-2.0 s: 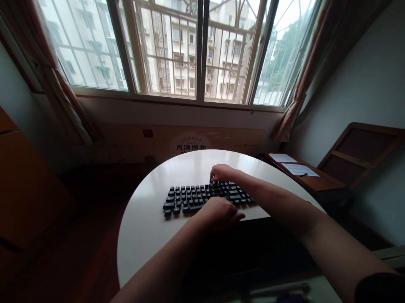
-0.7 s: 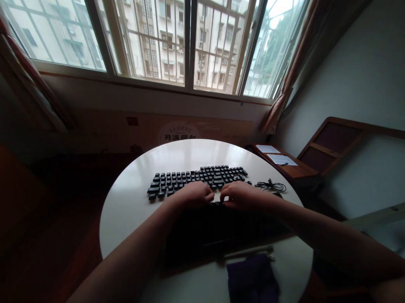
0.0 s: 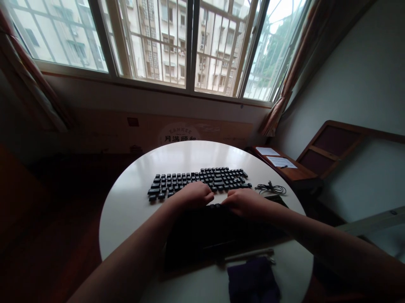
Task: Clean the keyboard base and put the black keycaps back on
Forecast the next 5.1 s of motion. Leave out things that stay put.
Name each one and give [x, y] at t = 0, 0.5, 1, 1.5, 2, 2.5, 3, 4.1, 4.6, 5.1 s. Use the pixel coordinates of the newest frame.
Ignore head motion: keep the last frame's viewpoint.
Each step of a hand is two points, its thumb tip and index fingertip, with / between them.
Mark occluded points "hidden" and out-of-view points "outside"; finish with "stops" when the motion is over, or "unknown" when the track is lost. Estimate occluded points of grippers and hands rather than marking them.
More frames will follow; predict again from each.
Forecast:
black keycap: hidden hidden [202, 170] [201, 170] [214, 171] [226, 203] [227, 203] [227, 204] hidden hidden
left hand: [212, 196]/[206, 205] [222, 202]/[210, 206] [225, 204]/[212, 204] [225, 204]/[214, 203] [217, 202]/[209, 204] [216, 202]/[208, 207] [216, 202]/[209, 206] [216, 202]/[208, 207] [211, 184]/[203, 193] [208, 176]/[198, 187]
right hand: [231, 208]/[224, 209] [228, 175]/[221, 177] [204, 167]/[202, 167] [202, 171]/[200, 171] [217, 173]/[213, 173] [231, 205]/[225, 206] [231, 204]/[226, 207] [231, 205]/[225, 206] [233, 199]/[221, 197] [211, 224]/[210, 208]

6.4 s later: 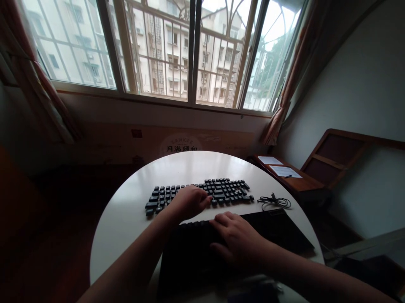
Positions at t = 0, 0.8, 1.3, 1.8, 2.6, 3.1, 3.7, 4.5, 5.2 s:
black keycap: hidden [206, 182] [205, 181] [227, 190] [238, 215] [237, 213] [239, 214] hidden hidden
left hand: [210, 198]/[200, 209] [204, 194]/[196, 204] [204, 194]/[196, 204] [207, 196]/[198, 205] [235, 188]/[223, 202] [235, 203]/[228, 213] [240, 212]/[235, 215] [239, 211]/[232, 217] [238, 215]/[232, 218]
right hand: [213, 248]/[210, 227] [207, 181]/[204, 179] [207, 182]/[205, 182] [229, 192]/[226, 190] [242, 217]/[236, 219] [242, 216]/[237, 220] [243, 217]/[242, 213] [217, 176]/[214, 177] [212, 182]/[209, 181]

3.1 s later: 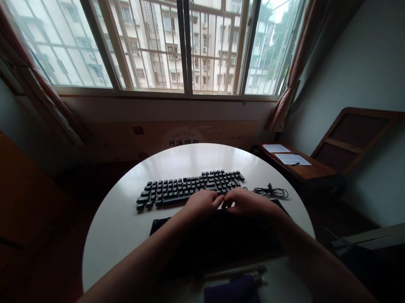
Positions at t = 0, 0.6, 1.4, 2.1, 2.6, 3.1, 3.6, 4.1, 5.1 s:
black keycap: hidden hidden [206, 173] [203, 174] [218, 173] [229, 208] [228, 209] [229, 209] hidden
left hand: [222, 197]/[216, 206] [227, 206]/[224, 209] [226, 204]/[221, 210] [225, 209]/[221, 212] [224, 208]/[221, 211] [221, 205]/[221, 210] [220, 205]/[221, 211] [224, 205]/[223, 210] [227, 209]/[221, 212]
right hand: [229, 210]/[224, 214] [230, 211]/[228, 207] [209, 170]/[206, 170] [205, 175]/[203, 175] [221, 176]/[218, 175] [235, 210]/[228, 209] [234, 210]/[227, 212] [234, 210]/[233, 212] [223, 177]/[219, 178]

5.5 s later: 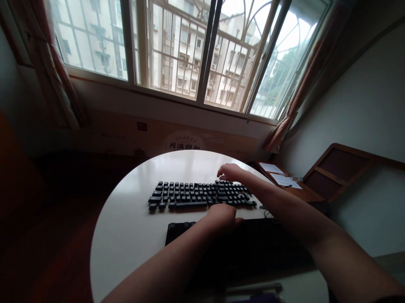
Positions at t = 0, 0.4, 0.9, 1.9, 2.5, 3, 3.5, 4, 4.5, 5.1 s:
black keycap: [218, 182] [217, 182] [224, 178] [248, 218] [248, 220] [248, 218] hidden hidden hidden hidden
right hand: [222, 179]/[218, 178] [219, 183]/[217, 181] [227, 179]/[224, 178] [254, 222]/[247, 222] [254, 222]/[248, 222] [254, 220]/[250, 222] [248, 223]/[242, 229] [232, 179]/[227, 181] [223, 181]/[220, 180] [218, 179]/[218, 181]

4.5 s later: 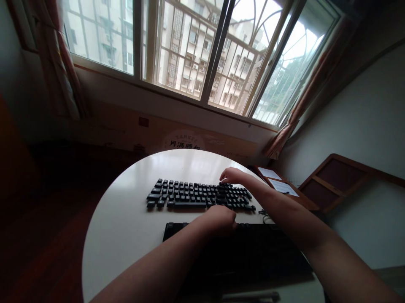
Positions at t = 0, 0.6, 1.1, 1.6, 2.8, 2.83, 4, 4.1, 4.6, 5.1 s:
black keycap: [221, 183] [218, 181] [223, 176] [253, 222] [257, 220] [257, 220] [255, 220] [255, 221] [255, 223] [252, 223]
right hand: [223, 183]/[221, 181] [218, 180]/[218, 182] [226, 177]/[224, 176] [258, 224]/[251, 222] [260, 223]/[254, 222] [260, 223]/[254, 222] [258, 223]/[252, 221] [258, 224]/[252, 222] [258, 225]/[252, 226] [256, 227]/[253, 230]

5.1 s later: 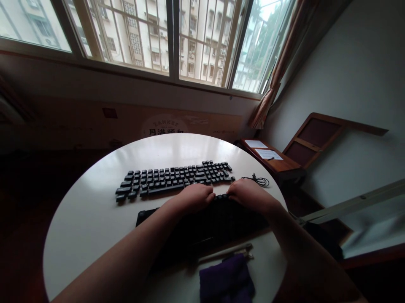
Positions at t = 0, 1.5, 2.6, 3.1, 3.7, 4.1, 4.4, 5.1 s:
black keycap: hidden [203, 163] [212, 169] [235, 193] [234, 194] [236, 195] hidden hidden
right hand: [231, 197]/[230, 201] [206, 163]/[203, 161] [216, 172]/[212, 171] [237, 193]/[233, 191] [236, 195]/[232, 195] [238, 198]/[234, 196] [233, 186]/[229, 186] [210, 163]/[206, 162]

